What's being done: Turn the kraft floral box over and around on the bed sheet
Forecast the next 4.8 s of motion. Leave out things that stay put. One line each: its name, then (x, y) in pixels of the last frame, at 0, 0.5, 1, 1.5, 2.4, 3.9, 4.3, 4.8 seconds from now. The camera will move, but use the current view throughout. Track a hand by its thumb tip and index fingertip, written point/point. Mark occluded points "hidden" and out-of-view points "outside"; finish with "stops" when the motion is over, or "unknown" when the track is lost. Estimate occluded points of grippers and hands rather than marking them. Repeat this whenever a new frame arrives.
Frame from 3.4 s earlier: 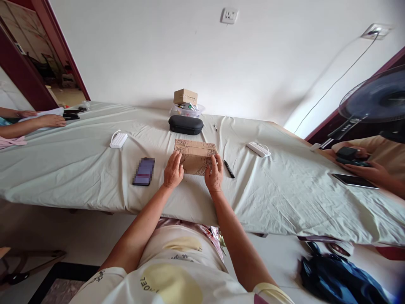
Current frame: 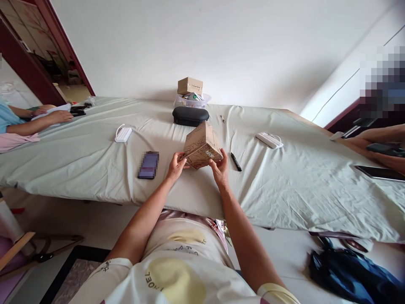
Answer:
kraft floral cardboard box: (202, 146) (200, 146) (203, 149) (198, 152) (196, 152) (199, 146) stops
left hand: (186, 158)/(184, 154) (185, 158)/(182, 157) (179, 154)/(179, 158) (172, 154)/(174, 157) (193, 164)/(191, 153) (187, 160)/(184, 158) (186, 163)/(185, 165) (184, 164)/(183, 167)
right hand: (211, 159)/(219, 148) (200, 164)/(206, 153) (222, 157)/(226, 155) (222, 158)/(220, 155) (213, 159)/(216, 153) (200, 166)/(205, 155) (203, 166)/(206, 167) (202, 169)/(204, 171)

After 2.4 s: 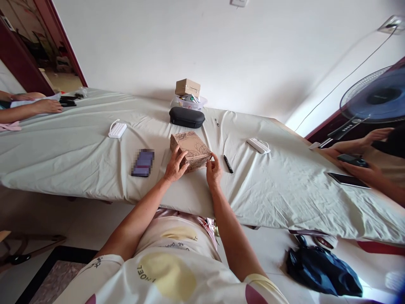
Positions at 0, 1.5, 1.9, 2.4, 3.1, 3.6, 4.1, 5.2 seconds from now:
left hand: (189, 163)/(187, 152) (182, 159)/(180, 156) (181, 162)/(180, 164) (179, 163)/(178, 166) (190, 168)/(173, 147) (188, 166)/(174, 147) unknown
right hand: (208, 160)/(211, 154) (195, 165)/(200, 155) (197, 166)/(201, 167) (196, 168)/(198, 170) (188, 171)/(188, 173) (186, 169)/(190, 172) (201, 162)/(204, 164) (208, 161)/(211, 161)

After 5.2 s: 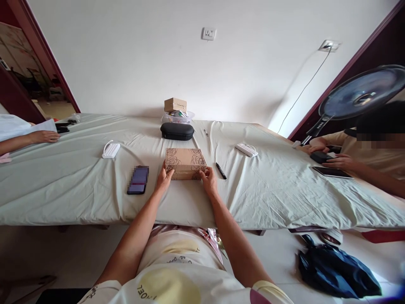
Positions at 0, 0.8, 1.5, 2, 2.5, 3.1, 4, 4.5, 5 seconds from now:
right hand: (201, 170)/(203, 170) (197, 177)/(200, 173) (199, 172)/(203, 165) (207, 168)/(207, 165) (206, 168)/(205, 161) (180, 171)/(178, 159) (200, 178)/(201, 170) stops

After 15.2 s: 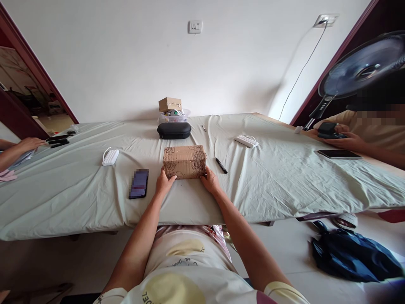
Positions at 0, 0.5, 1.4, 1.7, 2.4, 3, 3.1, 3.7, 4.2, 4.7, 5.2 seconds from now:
left hand: (175, 176)/(166, 166) (175, 176)/(166, 166) (174, 176)/(165, 166) (174, 176)/(166, 166) (168, 167)/(164, 163) (174, 168)/(174, 159) (177, 170)/(178, 159) (178, 173)/(180, 162) (173, 177)/(166, 168) (171, 178)/(167, 171) (168, 164)/(163, 161)
right hand: (201, 177)/(202, 164) (201, 177)/(202, 164) (201, 177)/(201, 164) (201, 177)/(201, 165) (206, 169)/(208, 159) (203, 162)/(199, 161) (200, 164)/(195, 160) (196, 171)/(196, 159) (198, 175)/(201, 163) (201, 175)/(202, 163) (203, 159)/(202, 155)

